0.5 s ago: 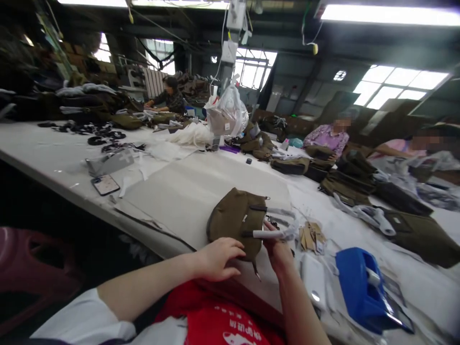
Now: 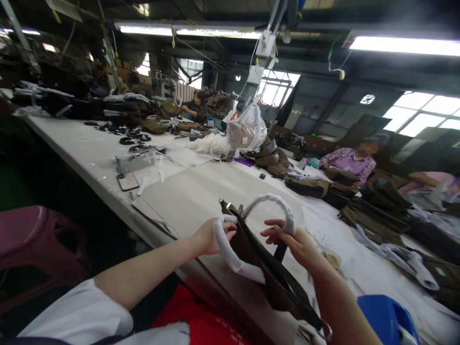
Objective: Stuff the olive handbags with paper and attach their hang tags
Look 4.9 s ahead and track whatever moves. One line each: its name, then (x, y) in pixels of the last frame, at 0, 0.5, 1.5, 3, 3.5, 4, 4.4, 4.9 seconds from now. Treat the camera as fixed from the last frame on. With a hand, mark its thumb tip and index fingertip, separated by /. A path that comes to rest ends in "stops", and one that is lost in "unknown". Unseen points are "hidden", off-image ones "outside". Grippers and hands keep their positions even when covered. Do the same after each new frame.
olive handbag with white-wrapped handles: (266, 268) (284, 248) (275, 247) (252, 249) (257, 250) (260, 252) (260, 260) (242, 230)
left hand: (235, 232)/(239, 230) (265, 247)/(266, 236) (253, 231)/(250, 234) unknown

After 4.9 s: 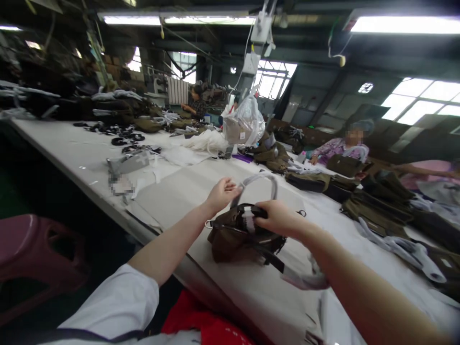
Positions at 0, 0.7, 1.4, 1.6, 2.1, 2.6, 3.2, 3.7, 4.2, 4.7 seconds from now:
olive handbag with white-wrapped handles: (243, 238) (233, 231) (239, 237) (237, 242) (228, 252) stops
coiled black strap: (248, 215) (215, 196) (208, 195) (204, 191) (218, 202) (218, 204) (215, 198) (210, 201) (206, 204) (211, 200)
left hand: (242, 189)/(235, 181) (212, 191)/(212, 195) (206, 193)/(206, 196) (203, 190)/(203, 193) (218, 199)/(217, 198) (206, 195)/(218, 199) (218, 203)/(219, 199) (222, 201)/(223, 207) (220, 205)/(221, 206) (208, 191)/(214, 208)
right hand: (257, 221)/(256, 220) (259, 231)/(254, 208) (252, 240)/(256, 236) (252, 248)/(258, 250) (221, 196)/(228, 183) (223, 193)/(222, 195) (220, 199)/(220, 204) (224, 195)/(226, 190) (229, 196)/(232, 192) (240, 191)/(243, 187)

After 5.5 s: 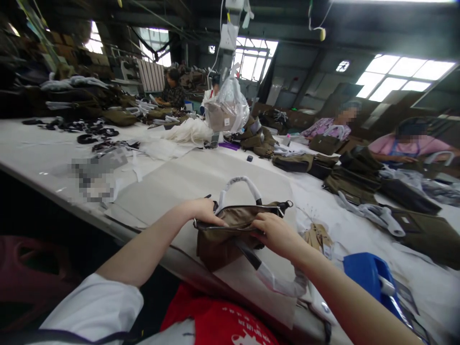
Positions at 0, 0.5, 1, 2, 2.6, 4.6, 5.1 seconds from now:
olive handbag with white-wrapped handles: (234, 235) (240, 207) (205, 189) (195, 182) (187, 182) stops
coiled black strap: (206, 176) (211, 166) (204, 203) (184, 187) (174, 186) stops
thin white wrapping sheets: hidden hidden outside outside outside outside (445, 258)
left hand: (224, 227)/(216, 218) (215, 176)/(210, 171) (208, 202)/(204, 203) (191, 196)/(187, 190) (240, 252)/(242, 239) unknown
right hand: (253, 233)/(252, 232) (258, 251)/(256, 249) (308, 302)/(302, 296) (303, 301)/(295, 298) (371, 322)/(363, 319) outside unknown

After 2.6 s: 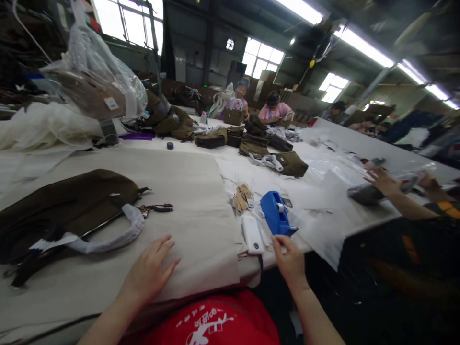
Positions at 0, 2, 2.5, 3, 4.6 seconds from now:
thin white wrapping sheets: (327, 218) (323, 188) (295, 177) (261, 163) (250, 167)
right hand: (275, 240)/(272, 239) (318, 198)/(338, 206) unknown

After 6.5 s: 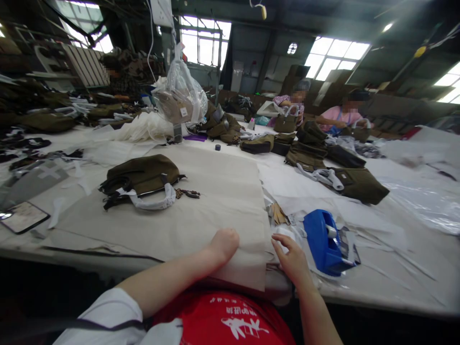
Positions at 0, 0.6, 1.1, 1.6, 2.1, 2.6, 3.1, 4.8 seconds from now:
large beige stuffing paper sheet: (187, 216) (188, 213) (192, 216) (190, 216) (190, 213) (190, 214) (190, 212) (240, 203)
left hand: (232, 239)/(234, 241) (242, 264)/(240, 257) unknown
right hand: (274, 242)/(272, 238) (259, 235)/(258, 233) (269, 236)/(268, 235) (274, 239)/(272, 238) (262, 229)/(259, 235) (260, 229)/(259, 235) (264, 238)/(264, 244) unknown

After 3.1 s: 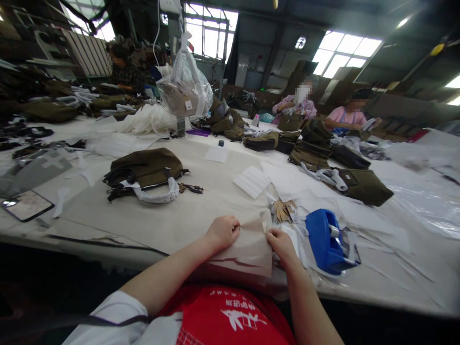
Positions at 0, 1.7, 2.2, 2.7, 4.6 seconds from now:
large beige stuffing paper sheet: (194, 206) (241, 199) (219, 211) (223, 235) (182, 215)
left hand: (238, 228)/(239, 230) (200, 189)/(190, 185) (227, 210)/(220, 202) unknown

